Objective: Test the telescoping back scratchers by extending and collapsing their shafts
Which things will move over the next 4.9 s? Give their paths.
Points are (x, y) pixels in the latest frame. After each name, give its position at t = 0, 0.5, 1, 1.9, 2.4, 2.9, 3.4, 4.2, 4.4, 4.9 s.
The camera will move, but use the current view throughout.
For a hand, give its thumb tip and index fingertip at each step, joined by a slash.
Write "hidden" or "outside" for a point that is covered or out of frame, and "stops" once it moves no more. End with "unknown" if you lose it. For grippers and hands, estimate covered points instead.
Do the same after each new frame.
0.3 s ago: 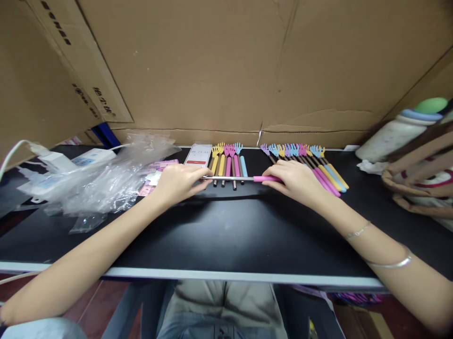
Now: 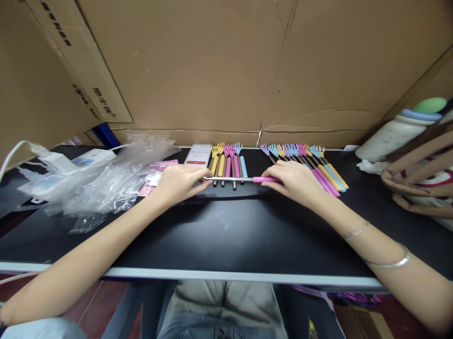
left hand: (209, 178)/(206, 178) (211, 180)/(209, 177) (212, 182)/(211, 178) (215, 185)/(210, 181) (212, 182)/(212, 181) (213, 187)/(214, 188) (213, 182)/(214, 177) (213, 181)/(213, 176) (210, 177)/(209, 173) (209, 178)/(210, 173)
right hand: (262, 181)/(266, 180) (263, 179)/(265, 178) (263, 180)/(265, 185) (264, 184)/(270, 197) (262, 180)/(266, 181) (263, 180)/(267, 177) (263, 181)/(264, 181) (265, 181)/(264, 184) (270, 179)/(270, 178) (272, 178)/(272, 183)

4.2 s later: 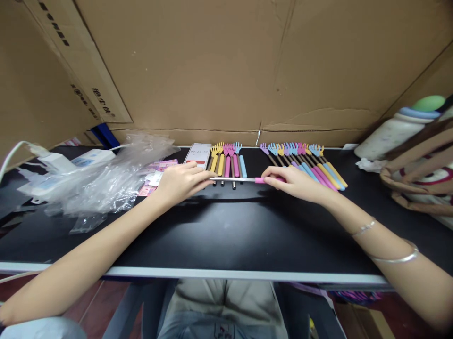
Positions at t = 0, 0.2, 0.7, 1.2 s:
right hand: (264, 180)/(264, 183) (269, 178)/(270, 177) (271, 177)/(271, 182) (272, 181)/(274, 191)

